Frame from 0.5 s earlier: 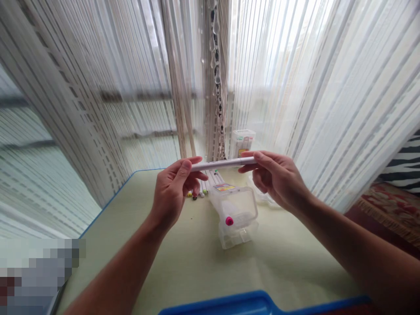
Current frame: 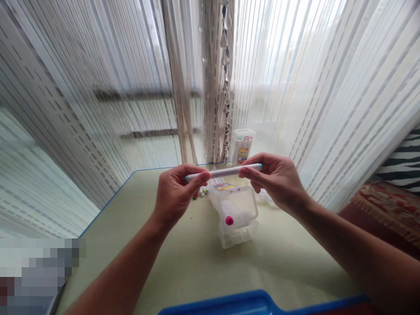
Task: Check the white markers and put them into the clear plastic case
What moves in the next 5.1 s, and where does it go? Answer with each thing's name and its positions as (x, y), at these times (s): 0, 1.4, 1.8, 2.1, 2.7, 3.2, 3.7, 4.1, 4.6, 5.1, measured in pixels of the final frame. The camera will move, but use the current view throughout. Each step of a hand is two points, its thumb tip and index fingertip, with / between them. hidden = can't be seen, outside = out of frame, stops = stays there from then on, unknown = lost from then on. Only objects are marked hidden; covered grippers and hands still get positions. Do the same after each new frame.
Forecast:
white marker with teal ends: (224, 172) (223, 163) (225, 169) (225, 168) (225, 166) stops
left hand: (213, 176)/(207, 175) (194, 163)/(203, 163) (211, 176)/(205, 170) (209, 175)/(206, 171) (203, 167)/(205, 168) (205, 169)/(207, 170) (210, 175)/(206, 168) (200, 166)/(204, 166) (207, 171)/(206, 168) (199, 165)/(205, 166)
right hand: (240, 172)/(243, 168) (253, 155)/(241, 157) (244, 168)/(243, 164) (244, 164)/(243, 164) (249, 157)/(244, 162) (250, 157)/(245, 163) (243, 165)/(242, 163) (250, 158)/(242, 160) (247, 160)/(243, 161) (250, 157)/(242, 159)

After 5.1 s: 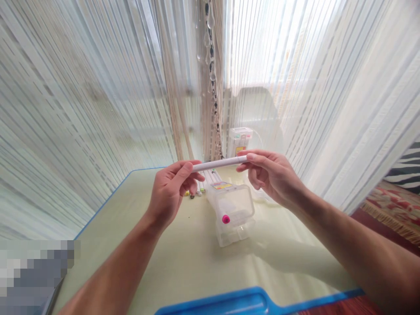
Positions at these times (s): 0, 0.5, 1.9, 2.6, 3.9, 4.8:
left hand: (195, 164)/(201, 165) (208, 173)/(204, 169) (193, 163)/(201, 166) (196, 165)/(202, 167) (194, 164)/(200, 168) (199, 167)/(201, 180)
right hand: (246, 155)/(238, 157) (238, 166)/(237, 162) (245, 156)/(238, 158) (243, 156)/(238, 161) (241, 154)/(234, 162) (238, 163)/(236, 162)

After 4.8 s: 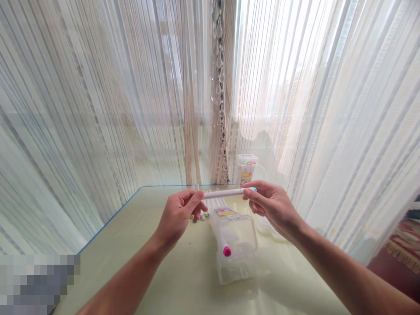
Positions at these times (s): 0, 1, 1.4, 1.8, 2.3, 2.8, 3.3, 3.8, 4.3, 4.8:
white marker with teal ends: (224, 192) (225, 193) (226, 194) (231, 199) (233, 203) (233, 204) (226, 196) (228, 198) (228, 197) (227, 193)
left hand: (205, 192)/(206, 204) (204, 194)/(207, 193) (203, 197)/(211, 192) (203, 205)/(222, 198) (205, 209)/(225, 203) (206, 210)/(226, 203) (206, 197)/(213, 198) (210, 198)/(211, 198) (210, 198)/(210, 197) (213, 210)/(212, 192)
right hand: (243, 191)/(241, 190) (244, 191)/(242, 191) (245, 190)/(244, 192) (243, 194)/(242, 193) (243, 195)/(243, 194) (244, 195)/(243, 194) (246, 192)/(247, 193) (237, 206)/(239, 198) (238, 207)/(241, 199) (245, 191)/(241, 190)

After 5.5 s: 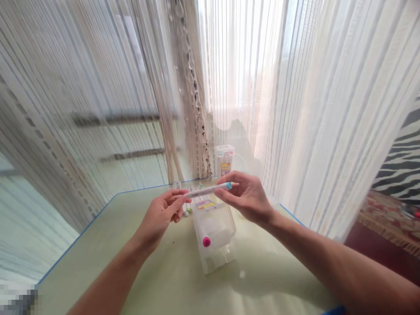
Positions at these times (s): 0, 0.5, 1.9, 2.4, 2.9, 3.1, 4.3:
left hand: (189, 196)/(189, 194) (185, 196)/(182, 191) (191, 198)/(187, 194) (188, 196)/(185, 192) (184, 194)/(184, 192) (179, 192)/(181, 190) (180, 197)/(185, 189)
right hand: (214, 194)/(219, 189) (218, 185)/(220, 183) (216, 190)/(218, 187) (218, 188)/(219, 186) (220, 182)/(218, 181) (222, 178)/(219, 179) (229, 171)/(229, 175)

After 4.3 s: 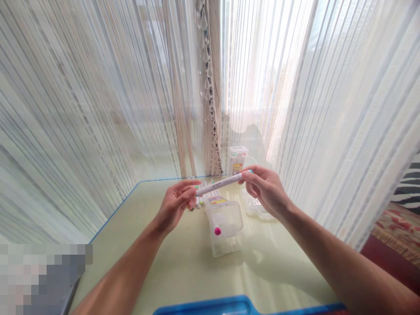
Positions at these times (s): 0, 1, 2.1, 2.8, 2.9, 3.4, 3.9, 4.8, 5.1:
white marker with teal ends: (220, 184) (259, 225) (221, 225) (220, 222) stops
white marker with purple ends: hidden hidden hidden (188, 202) (188, 202) (188, 202) (188, 202) (163, 182) (156, 184)
left hand: (198, 191)/(201, 185) (197, 188)/(201, 193) (200, 192)/(202, 197) (194, 189)/(196, 193) (194, 189)/(196, 192) (194, 190)/(196, 193) (172, 183)/(174, 186) (168, 187)/(170, 184) (186, 175)/(182, 175)
right hand: (242, 173)/(241, 176) (277, 230)/(281, 232) (218, 240)/(225, 228) (224, 235)/(221, 224) (226, 234)/(221, 224) (223, 231)/(224, 222) (229, 235)/(224, 220) (243, 179)/(239, 177) (238, 195)/(233, 184)

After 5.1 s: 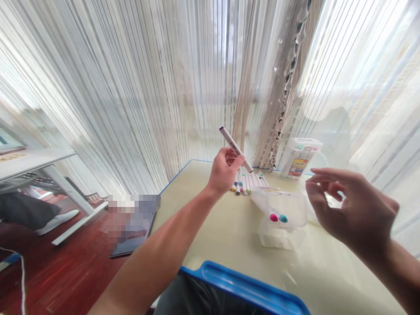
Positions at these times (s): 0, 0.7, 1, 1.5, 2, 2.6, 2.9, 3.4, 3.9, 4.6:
white marker with purple ends: (236, 150) (340, 160) (324, 164) (308, 173) (307, 171) (305, 170) (303, 171) (305, 170) (307, 169) (305, 167)
left hand: (244, 154)/(239, 154) (265, 162)/(265, 165) (258, 167)/(262, 166) (267, 176)/(264, 174) (263, 171)/(265, 171) (262, 170)/(265, 170) (268, 176)/(266, 172) (269, 176)/(267, 169) (259, 168)/(265, 168) (250, 165)/(262, 165)
right hand: (312, 187)/(311, 172) (321, 174)/(304, 173) (322, 170)/(308, 174) (306, 181)/(306, 181) (311, 177)/(305, 176) (315, 175)/(308, 175) (309, 177)/(308, 176) (310, 178)/(308, 175) (316, 173)/(307, 174) (329, 172)/(310, 171)

